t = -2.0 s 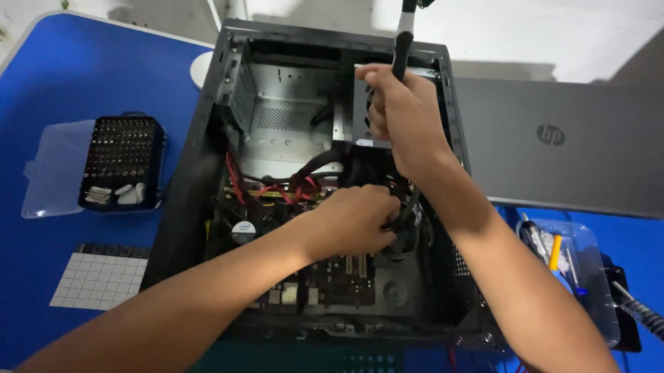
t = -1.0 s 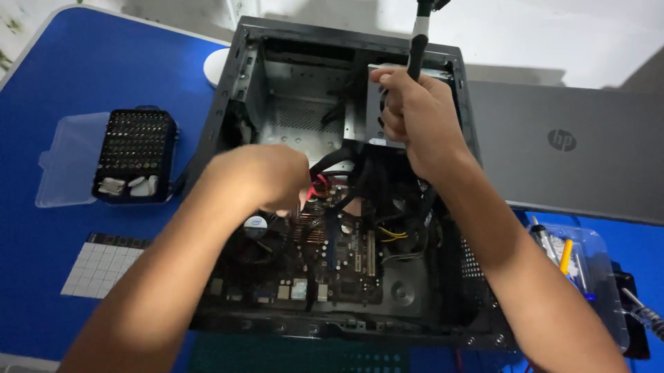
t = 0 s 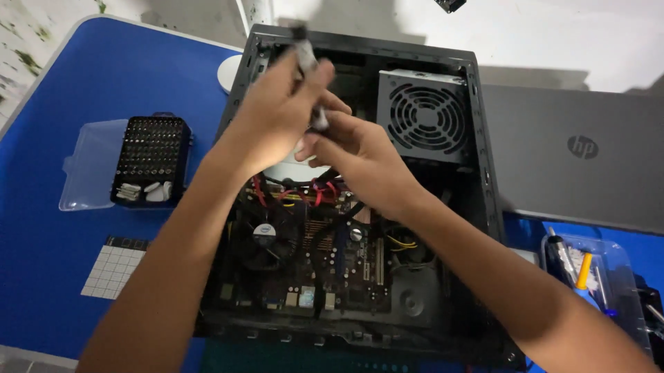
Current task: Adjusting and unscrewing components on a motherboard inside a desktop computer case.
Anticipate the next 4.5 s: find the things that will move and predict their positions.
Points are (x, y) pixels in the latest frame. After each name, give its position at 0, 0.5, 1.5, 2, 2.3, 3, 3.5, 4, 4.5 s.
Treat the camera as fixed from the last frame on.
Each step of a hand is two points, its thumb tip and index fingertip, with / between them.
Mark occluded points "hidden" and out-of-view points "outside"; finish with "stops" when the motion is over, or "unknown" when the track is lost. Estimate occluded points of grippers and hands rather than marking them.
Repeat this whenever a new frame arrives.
black and white precision screwdriver: (310, 81) (241, 48) (249, 69) (294, 103) (315, 125) (321, 134) (322, 137) (327, 144) (334, 151)
red SATA cable: (316, 194) (279, 197) (251, 215) (223, 231) stops
black and yellow power cable bundle: (403, 235) (403, 235) (403, 235) (403, 235) (403, 235) (393, 240) (388, 236) (390, 242) (393, 236)
left hand: (330, 69)/(331, 86) (255, 35)/(263, 50) (259, 62)/(264, 70) (314, 111)/(299, 125) (333, 151)/(313, 151) (333, 154)/(315, 160) (338, 161)/(315, 166) (336, 167)/(318, 171) (341, 175)/(325, 176)
right hand: (304, 144)/(289, 136) (291, 211)/(301, 185) (286, 183)/(286, 176) (307, 176)/(314, 162) (335, 212)/(341, 206) (372, 232)/(368, 230) (378, 252)/(375, 230) (379, 251)/(371, 236) (385, 247)/(375, 238)

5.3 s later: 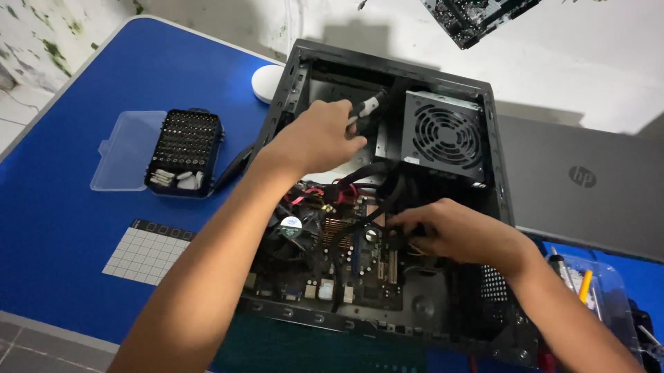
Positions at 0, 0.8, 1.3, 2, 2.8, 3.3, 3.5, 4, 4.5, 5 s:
black and white precision screwdriver: (354, 116) (415, 203) (410, 204) (400, 188) (395, 149) (279, 81) (275, 88) (277, 93) (276, 79) (328, 93)
black and yellow power cable bundle: (413, 236) (418, 234) (418, 236) (415, 227) (419, 224) (418, 227) (414, 228) (414, 230) (412, 232) (417, 237)
left hand: (360, 138)/(345, 140) (394, 228)/(409, 212) (391, 241)/(419, 196) (398, 223)/(396, 203) (400, 183)/(397, 171) (280, 119)/(274, 97) (278, 121)/(261, 99) (271, 122)/(259, 99) (293, 102)/(281, 115) (345, 111)/(326, 116)
right hand: (413, 244)/(391, 227) (404, 240)/(407, 234) (409, 240)/(418, 236) (423, 219)/(430, 223) (416, 210)/(413, 205) (418, 203)/(411, 194) (413, 205)/(403, 200) (407, 204)/(394, 197) (404, 210)/(394, 202) (417, 230)/(410, 231)

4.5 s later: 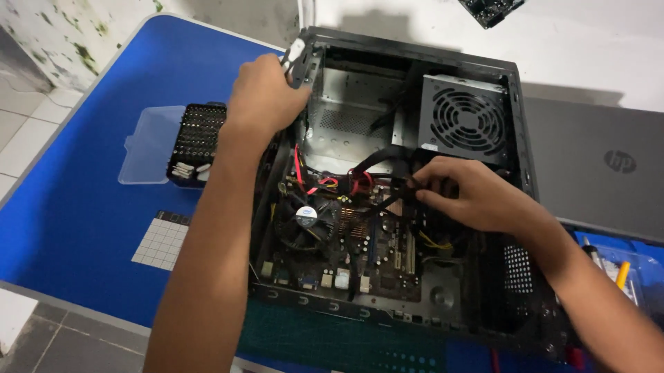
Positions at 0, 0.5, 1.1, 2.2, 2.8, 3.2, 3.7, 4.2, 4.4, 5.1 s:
black and white precision screwdriver: (286, 67) (339, 78) (373, 114) (386, 127) (390, 129) (393, 131) (411, 157) (433, 144) (426, 114) (405, 98)
black and yellow power cable bundle: (427, 220) (431, 225) (434, 224) (424, 225) (428, 242) (429, 244) (436, 252) (434, 245) stops
left hand: (304, 90)/(292, 103) (357, 97)/(337, 103) (382, 130)/(366, 128) (388, 142)/(370, 145) (383, 144)/(372, 147) (388, 145)/(375, 147) (417, 168)/(403, 169) (427, 156)/(430, 145) (426, 125)/(433, 103) (401, 106)/(394, 96)
right hand: (419, 197)/(408, 189) (432, 218)/(425, 219) (437, 219)/(424, 221) (423, 233)/(415, 228) (439, 243)/(426, 252) (435, 251)/(432, 257) (470, 275)/(455, 278) (457, 214)/(444, 200) (421, 102)/(439, 89) (414, 96)/(426, 79)

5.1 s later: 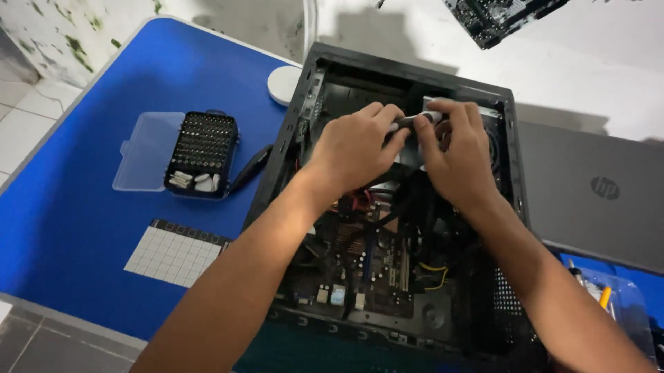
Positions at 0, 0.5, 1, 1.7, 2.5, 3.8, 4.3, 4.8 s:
black and white precision screwdriver: (409, 122) (407, 112) (393, 132) (297, 137) (216, 154) (199, 168) stops
left hand: (405, 131)/(398, 119) (392, 125)/(386, 110) (391, 135)/(404, 117) (257, 140)/(260, 120) (183, 188)/(165, 170) (189, 180)/(164, 172) (189, 183)/(171, 174) (187, 181)/(170, 177)
right hand: (418, 121)/(430, 105) (449, 106)/(440, 102) (395, 141)/(394, 126) (286, 142)/(288, 137) (211, 156)/(226, 156) (211, 172)/(207, 163) (210, 169)/(212, 165) (202, 164)/(211, 161)

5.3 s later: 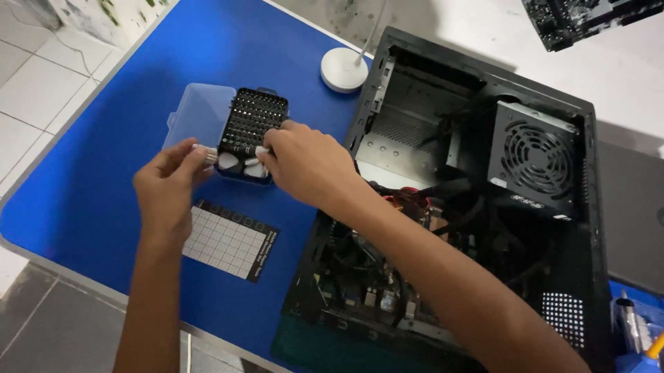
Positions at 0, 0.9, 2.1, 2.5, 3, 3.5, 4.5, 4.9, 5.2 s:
black and white precision screwdriver: (262, 153) (265, 137) (267, 131) (269, 120) (270, 121) (270, 123) (481, 166) (497, 177) (488, 177)
small white plastic pieces: (205, 156) (241, 148) (242, 148) (230, 148) (231, 157) (236, 162) stops
left hand: (208, 145)/(198, 139) (255, 163)/(232, 132) (266, 155)/(241, 133) (248, 158)/(222, 138) (237, 170)/(228, 145) (234, 174)/(221, 134) (444, 141)/(448, 122) (476, 154)/(478, 117) (467, 156)/(460, 120)
right hand: (267, 155)/(272, 149) (266, 145)/(264, 135) (248, 140)/(271, 157) (253, 129)/(270, 146) (249, 131)/(291, 156) (253, 136)/(289, 157) (489, 173)/(461, 182) (496, 184)/(475, 188) (487, 184)/(469, 186)

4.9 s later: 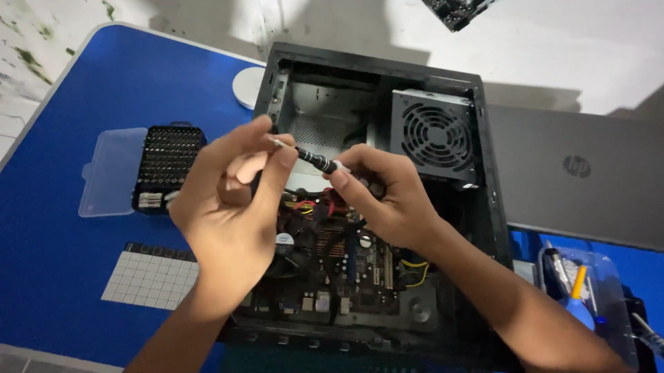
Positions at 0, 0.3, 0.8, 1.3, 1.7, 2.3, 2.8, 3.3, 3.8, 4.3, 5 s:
black and white precision screwdriver: (340, 170) (337, 171) (339, 170) (326, 170) (326, 167) (325, 170) (339, 176) (334, 166) (336, 168) (493, 90) (558, 120)
left hand: (289, 158)/(266, 126) (286, 160)/(254, 132) (288, 161)/(286, 148) (324, 192)/(320, 179) (332, 191)/(332, 186) (332, 188)/(328, 180) (318, 170)/(314, 168) (292, 152)/(295, 149) (306, 155)/(305, 148) (438, 169)/(435, 151) (515, 165)/(508, 154)
right hand: (334, 178)/(329, 184) (332, 179)/(328, 182) (333, 179)/(332, 176) (327, 182)/(313, 159) (327, 178)/(314, 156) (329, 179)/(308, 159) (321, 190)/(327, 167) (347, 167)/(321, 162) (335, 178)/(325, 165) (528, 74)/(499, 67) (543, 117)/(547, 151)

